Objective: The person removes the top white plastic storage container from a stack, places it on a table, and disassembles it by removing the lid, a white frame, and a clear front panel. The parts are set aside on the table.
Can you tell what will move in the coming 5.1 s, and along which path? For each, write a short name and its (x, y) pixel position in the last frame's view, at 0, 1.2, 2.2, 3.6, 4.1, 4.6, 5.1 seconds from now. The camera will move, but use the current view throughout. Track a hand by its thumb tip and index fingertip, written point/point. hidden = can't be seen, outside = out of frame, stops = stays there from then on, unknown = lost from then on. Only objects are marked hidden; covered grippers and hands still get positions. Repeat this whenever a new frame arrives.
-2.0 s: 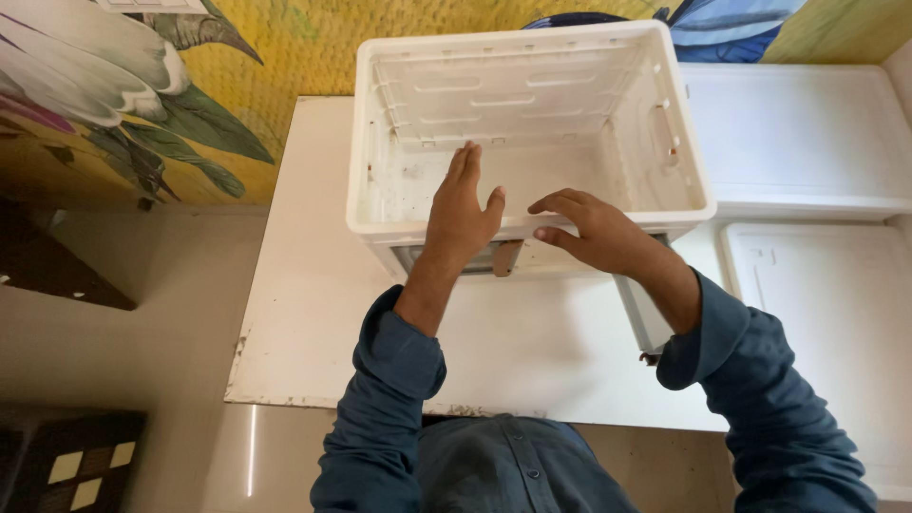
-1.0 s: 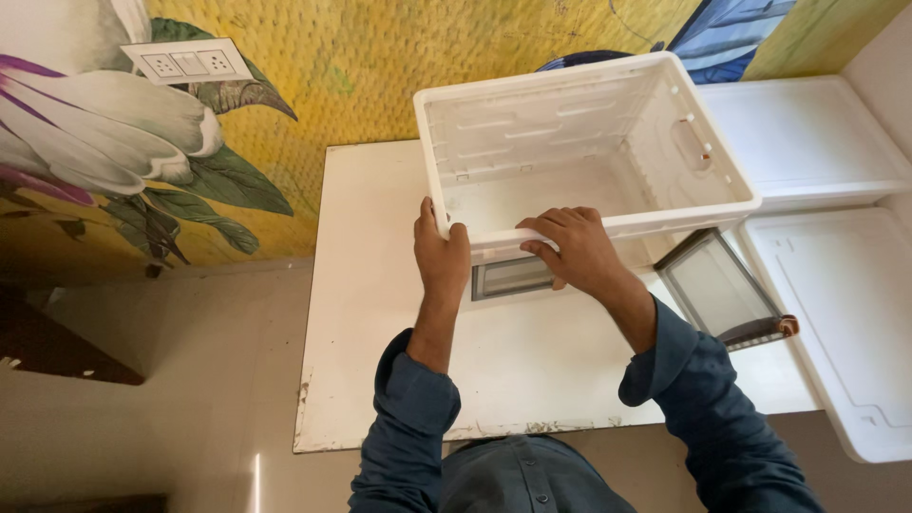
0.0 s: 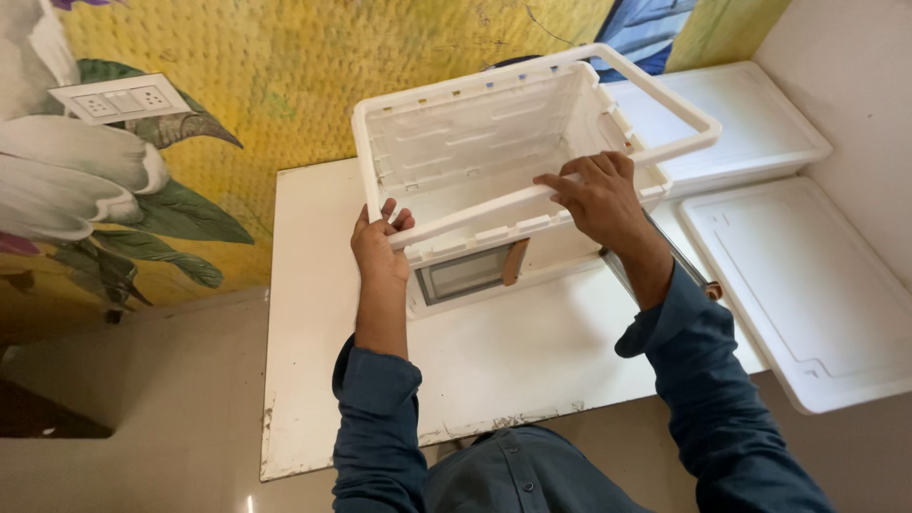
white rectangular plastic frame: (524, 140) (805, 218) (907, 276) (842, 298) (827, 298) (820, 299) (808, 296)
left hand: (390, 231)/(375, 199) (625, 229)/(621, 188) (849, 300)/(861, 280) (812, 302)/(831, 301) (789, 328)/(776, 299) (768, 334)/(757, 304) (796, 285)/(779, 274)
right hand: (557, 196)/(543, 181) (810, 306)/(813, 289) (896, 332)/(911, 319) (856, 351)/(868, 344) (800, 340)/(811, 333) (783, 343)/(793, 335) (828, 323)/(832, 321)

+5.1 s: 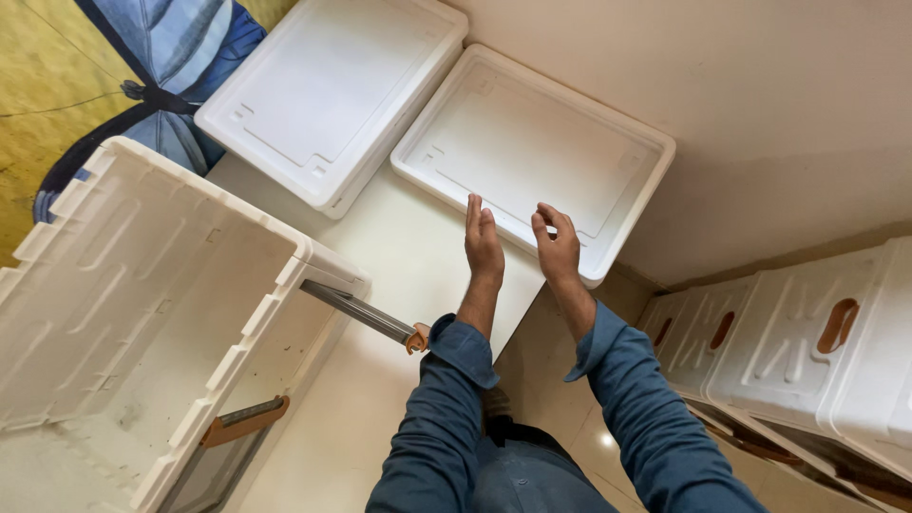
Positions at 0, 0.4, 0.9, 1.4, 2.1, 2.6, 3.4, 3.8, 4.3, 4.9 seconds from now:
white folding storage box: (157, 335) (157, 335) (142, 321) (163, 303) (191, 294) (190, 287) (182, 288) (186, 300) (168, 317) (157, 332)
left hand: (484, 210)/(474, 195) (425, 236)/(424, 204) (296, 342)/(291, 292) (193, 441)/(195, 401) (132, 497)/(97, 493) (148, 465)/(108, 469) (136, 466)/(123, 462) (142, 465)/(129, 461) (210, 367)/(193, 356) (253, 289)/(232, 287)
right hand: (534, 217)/(539, 206) (512, 229)/(507, 212) (382, 295)/(377, 276) (256, 400)/(251, 383) (150, 475)/(108, 461) (152, 463)/(107, 456) (137, 461)/(122, 452) (145, 454)/(121, 451) (232, 323)/(212, 322) (262, 277)/(241, 272)

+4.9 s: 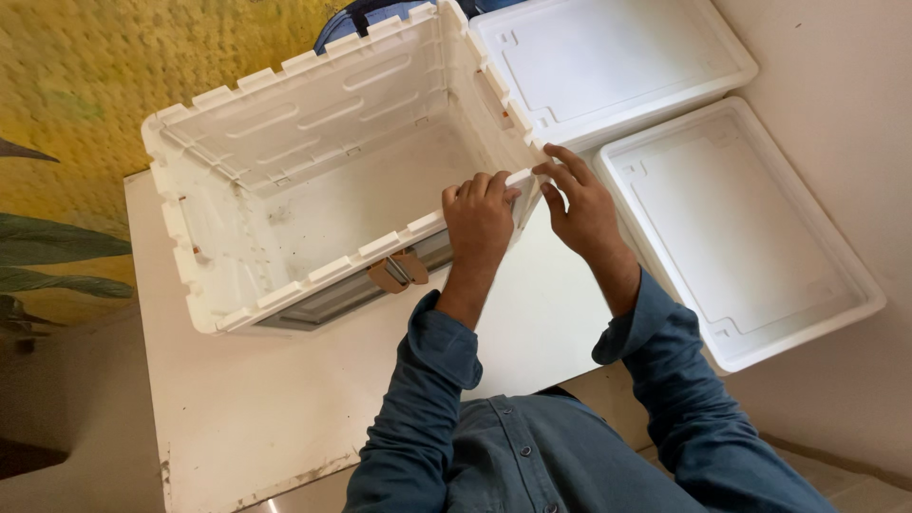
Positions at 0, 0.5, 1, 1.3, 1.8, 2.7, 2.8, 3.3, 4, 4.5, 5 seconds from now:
white folding storage box: (349, 182) (354, 180) (346, 194) (332, 212) (330, 224) (325, 203) (327, 195) (351, 178) (382, 170) (389, 174) (390, 178)
left hand: (518, 190)/(505, 178) (468, 213)/(468, 193) (358, 264)/(341, 246) (290, 305)/(274, 290) (215, 348)/(199, 331) (299, 277)/(270, 239) (307, 269)/(276, 232) (378, 249)/(371, 239) (385, 233)/(372, 228) (388, 230)/(381, 226) (391, 232)/(386, 228)
right hand: (546, 184)/(539, 170) (479, 210)/(464, 181) (426, 232)/(402, 206) (334, 286)/(300, 272) (233, 335)/(229, 319) (313, 265)/(282, 233) (321, 256)/(298, 220) (335, 230)/(323, 193) (402, 226)/(412, 222) stops

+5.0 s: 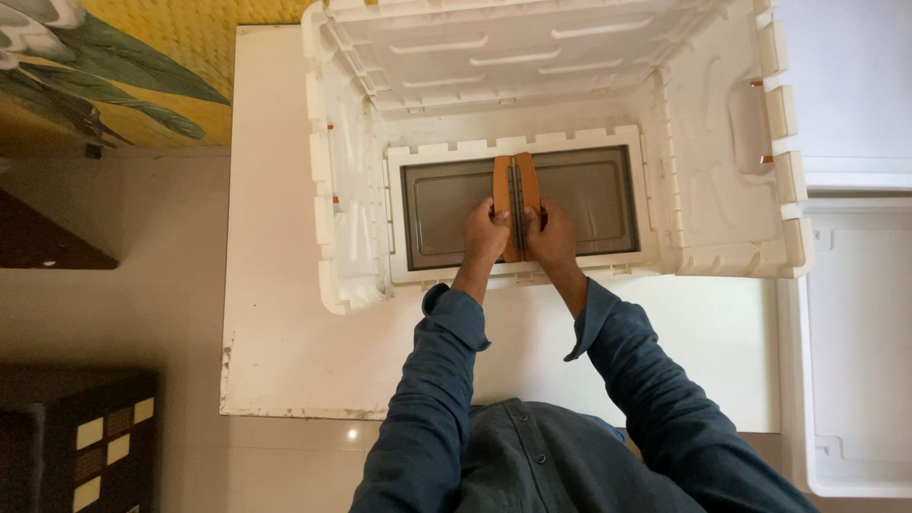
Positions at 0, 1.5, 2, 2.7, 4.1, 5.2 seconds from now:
white folding storage box: (539, 157) (529, 170) (525, 194) (525, 194) (514, 160) (521, 181)
left hand: (507, 211)/(501, 203) (509, 237)/(494, 219) (564, 247)/(558, 221) (506, 174)/(493, 140) (429, 90)/(410, 14) (454, 207)/(455, 195)
right hand: (528, 209)/(536, 207) (547, 239)/(558, 225) (643, 264)/(662, 255) (579, 193)/(599, 161) (497, 54)/outside (535, 203)/(517, 191)

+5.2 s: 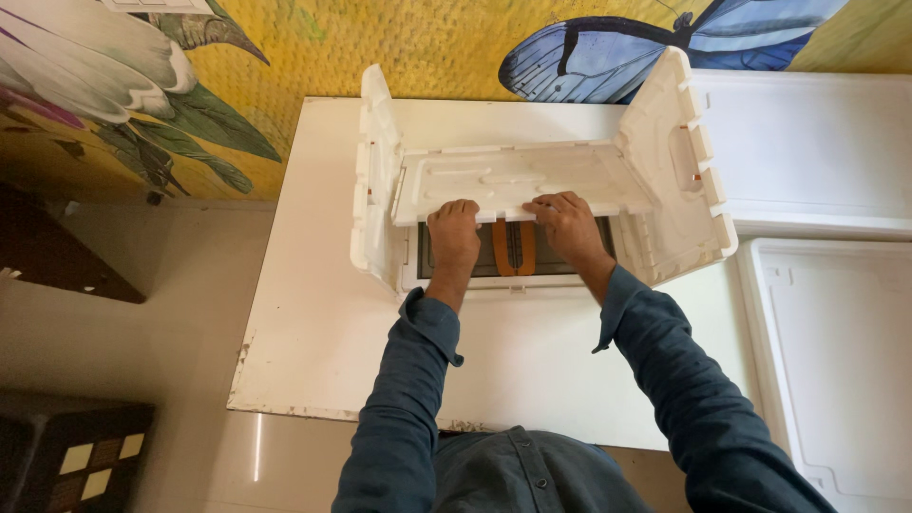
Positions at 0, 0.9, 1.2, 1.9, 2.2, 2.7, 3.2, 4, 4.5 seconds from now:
white folding storage box: (530, 200) (535, 204) (532, 203) (528, 205) (528, 205) (527, 211) (513, 213) (522, 213) (517, 221)
left hand: (475, 223)/(477, 212) (478, 259)/(484, 244) (477, 260)/(484, 244) (532, 255)/(528, 236) (570, 244)/(564, 221) (612, 244)/(609, 223) (594, 243)/(594, 224) (500, 263)/(501, 250) (489, 264)/(490, 250)
right hand: (541, 217)/(527, 206) (544, 251)/(531, 241) (543, 254)/(530, 240) (567, 253)/(569, 233) (640, 253)/(653, 234) (726, 249)/(750, 228) (624, 265)/(653, 240) (537, 298)/(541, 280) (535, 298)/(540, 280)

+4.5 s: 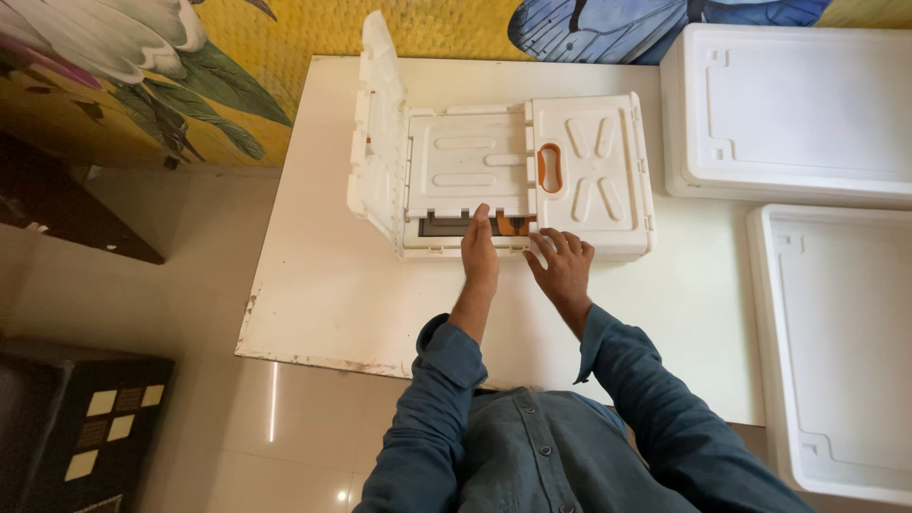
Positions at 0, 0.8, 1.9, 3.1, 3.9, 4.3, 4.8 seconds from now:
white folding storage box: (513, 174) (487, 197) (501, 183) (521, 173) (519, 184) stops
left hand: (484, 217)/(486, 205) (345, 258)/(368, 237) (412, 239)/(421, 222) (491, 252)/(478, 228) (594, 270)/(593, 247) (673, 314)/(676, 297) (750, 378)/(750, 362)
right hand: (529, 252)/(534, 233) (391, 242)/(393, 215) (451, 237)/(458, 216) (509, 246)/(513, 225) (609, 275)/(627, 262) (703, 340)/(721, 336) (785, 429)/(815, 429)

